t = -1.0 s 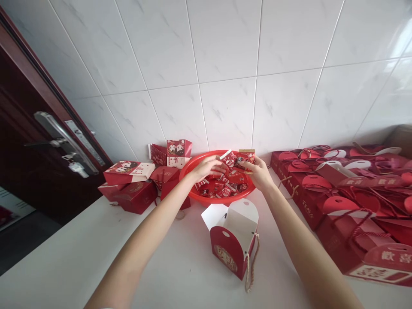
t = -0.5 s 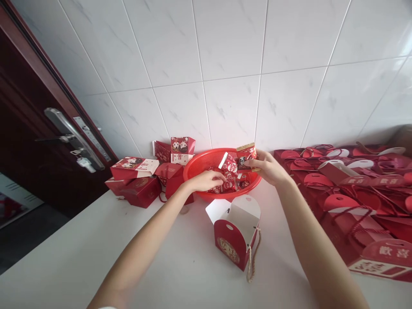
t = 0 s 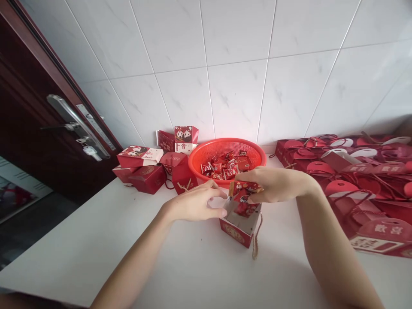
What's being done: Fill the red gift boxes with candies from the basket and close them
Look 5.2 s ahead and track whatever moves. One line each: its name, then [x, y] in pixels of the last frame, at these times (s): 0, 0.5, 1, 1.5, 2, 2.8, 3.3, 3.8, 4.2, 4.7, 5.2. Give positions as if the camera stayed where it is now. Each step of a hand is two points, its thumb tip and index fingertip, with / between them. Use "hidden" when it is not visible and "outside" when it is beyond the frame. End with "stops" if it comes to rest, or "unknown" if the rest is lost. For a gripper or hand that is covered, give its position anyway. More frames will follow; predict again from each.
red gift box with rope handles: [241, 221] [241, 225] [240, 229] [239, 230] [239, 232] [243, 228] [242, 227] [245, 227] [245, 225] [251, 223] [247, 222]
handful of red wrapped candies: [244, 194] [239, 194] [238, 213] [238, 222] [240, 228] hidden hidden hidden hidden hidden hidden
left hand: [227, 215]/[228, 202] [226, 226]/[230, 203] [224, 227]/[230, 206] [224, 226]/[232, 205] [225, 226]/[231, 205] [237, 220]/[246, 208] [241, 226]/[240, 215] [244, 227]/[246, 208] [247, 227]/[247, 207] [248, 219]/[248, 198] [241, 205]/[249, 185]
right hand: [252, 200]/[244, 197] [238, 205]/[239, 195] [239, 213]/[233, 215] [243, 212]/[241, 222] [237, 219]/[244, 228] [253, 212]/[255, 188] [255, 213]/[248, 210] [263, 203]/[267, 218] [264, 206]/[270, 229] [291, 209]/[285, 208] [254, 200]/[256, 200]

